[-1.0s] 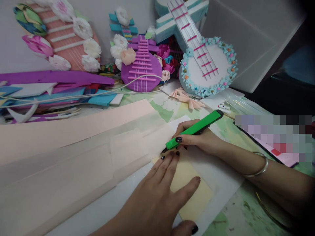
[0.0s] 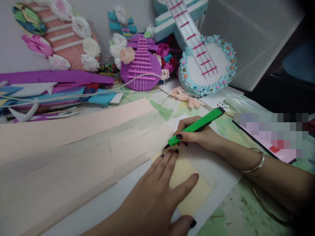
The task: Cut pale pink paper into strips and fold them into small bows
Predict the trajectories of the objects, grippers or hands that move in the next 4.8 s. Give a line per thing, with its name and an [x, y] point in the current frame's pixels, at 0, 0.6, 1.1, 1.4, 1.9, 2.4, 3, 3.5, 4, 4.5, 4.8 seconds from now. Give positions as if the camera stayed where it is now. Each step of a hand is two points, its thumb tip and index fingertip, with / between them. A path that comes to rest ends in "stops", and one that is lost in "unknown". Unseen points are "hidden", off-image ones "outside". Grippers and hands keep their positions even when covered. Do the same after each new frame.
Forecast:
green utility knife: [195, 128] [196, 126] [198, 125] [198, 124] [197, 126] [197, 125] [197, 126] [199, 123] stops
right hand: [176, 136]/[178, 138] [177, 135]/[179, 137] [180, 133]/[183, 135] [180, 132]/[183, 135] [179, 134]/[180, 137] [179, 133]/[182, 136] [179, 134]/[181, 136] [180, 131]/[183, 134] stops

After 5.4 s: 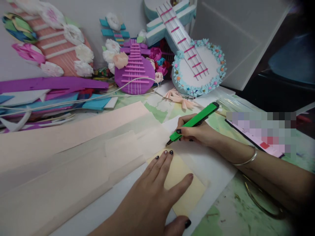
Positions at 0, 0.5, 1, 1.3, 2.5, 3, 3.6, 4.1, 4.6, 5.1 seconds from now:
green utility knife: [193, 123] [194, 122] [194, 120] [194, 120] [197, 114] [193, 118] [184, 137] stops
yellow paper square: [177, 182] [177, 182] [177, 182] [177, 182] [175, 169] [179, 215] outside outside stops
wide folded pale pink paper sheet: [81, 177] [81, 177] [81, 177] [81, 177] [81, 177] [81, 177] [45, 201] [56, 194] [65, 189] [70, 186]
left hand: [177, 216]/[193, 177] [177, 217]/[193, 177] [176, 216]/[193, 177] [178, 217]/[194, 177] [177, 207]/[193, 169] outside/[195, 220] outside [202, 210]/[194, 204] [198, 206]/[196, 203] [203, 206]/[196, 203]
right hand: [176, 131]/[181, 134] [177, 130]/[182, 132] [178, 128]/[184, 131] [178, 127]/[185, 131] [185, 113]/[181, 113] [182, 119]/[172, 110] [172, 142]/[171, 131] stops

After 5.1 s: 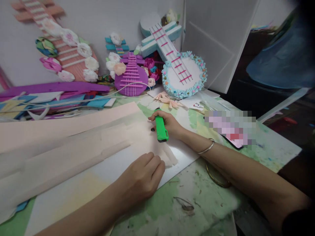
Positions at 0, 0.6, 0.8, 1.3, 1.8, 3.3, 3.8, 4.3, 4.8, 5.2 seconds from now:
green utility knife: [160, 127] [160, 128] [160, 129] [161, 128] [161, 125] [148, 126] [149, 122] [159, 107] [178, 130] [177, 130]
wide folded pale pink paper sheet: [75, 156] [76, 156] [75, 157] [74, 156] [73, 157] [61, 160] [59, 160] [61, 161] [66, 160] [67, 156]
left hand: [163, 169]/[161, 170] [160, 166]/[160, 167] [161, 166]/[161, 166] [159, 166]/[162, 161] [156, 164]/[160, 159] [158, 170]/[158, 169] [160, 175]/[161, 171] [153, 161]/[151, 165] [153, 161]/[151, 165] [151, 160]/[152, 160]
right hand: [151, 130]/[153, 121] [150, 131]/[152, 123] [151, 132]/[152, 124] [152, 130]/[153, 122] [150, 126]/[153, 121] [137, 126]/[141, 118] [137, 124]/[142, 115] [151, 109]/[156, 102] [180, 126]/[168, 129] [168, 130]/[172, 138]

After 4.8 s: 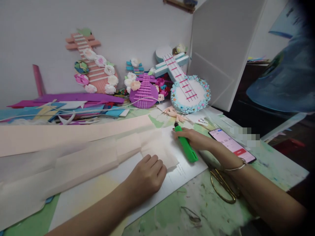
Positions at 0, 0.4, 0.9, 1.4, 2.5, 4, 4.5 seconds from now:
wide folded pale pink paper sheet: [89, 161] [95, 155] [100, 156] [103, 156] stops
left hand: [164, 168]/[161, 172] [162, 167]/[163, 168] [163, 169]/[164, 167] [166, 173]/[171, 167] [172, 191]/[177, 170] [169, 200]/[179, 172] [170, 201]/[178, 171]
right hand: [187, 139]/[176, 141] [177, 141]/[180, 150] [171, 158]/[182, 170] [176, 165]/[183, 170] [175, 164]/[185, 168] [183, 168]/[189, 168] [178, 165]/[187, 168]

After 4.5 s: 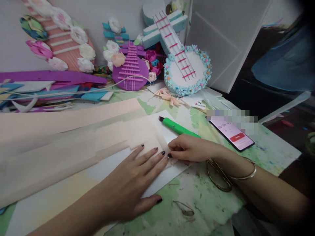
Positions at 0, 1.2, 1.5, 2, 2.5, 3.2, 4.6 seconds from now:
wide folded pale pink paper sheet: [68, 153] [68, 153] [67, 155] [68, 154] [68, 156] [64, 156] [58, 159]
left hand: [160, 196]/[170, 163] [158, 196]/[168, 159] [158, 196]/[165, 155] [158, 197]/[164, 156] [157, 195]/[165, 156] [159, 194]/[158, 148] [160, 189]/[161, 158]
right hand: [170, 156]/[180, 159] [169, 152]/[180, 157] [164, 146]/[175, 154] [167, 146]/[177, 153] [165, 140]/[173, 149] [161, 135]/[168, 143] [164, 143]/[173, 150]

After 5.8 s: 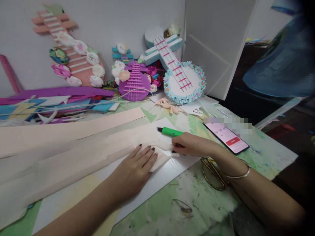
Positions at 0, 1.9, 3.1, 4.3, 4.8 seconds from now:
wide folded pale pink paper sheet: [79, 160] [67, 163] [73, 164] [66, 164] [69, 166]
left hand: [152, 168]/[158, 156] [136, 131]/[135, 134] [147, 163]/[158, 146] [130, 144]/[136, 131] [119, 133]/[121, 125]

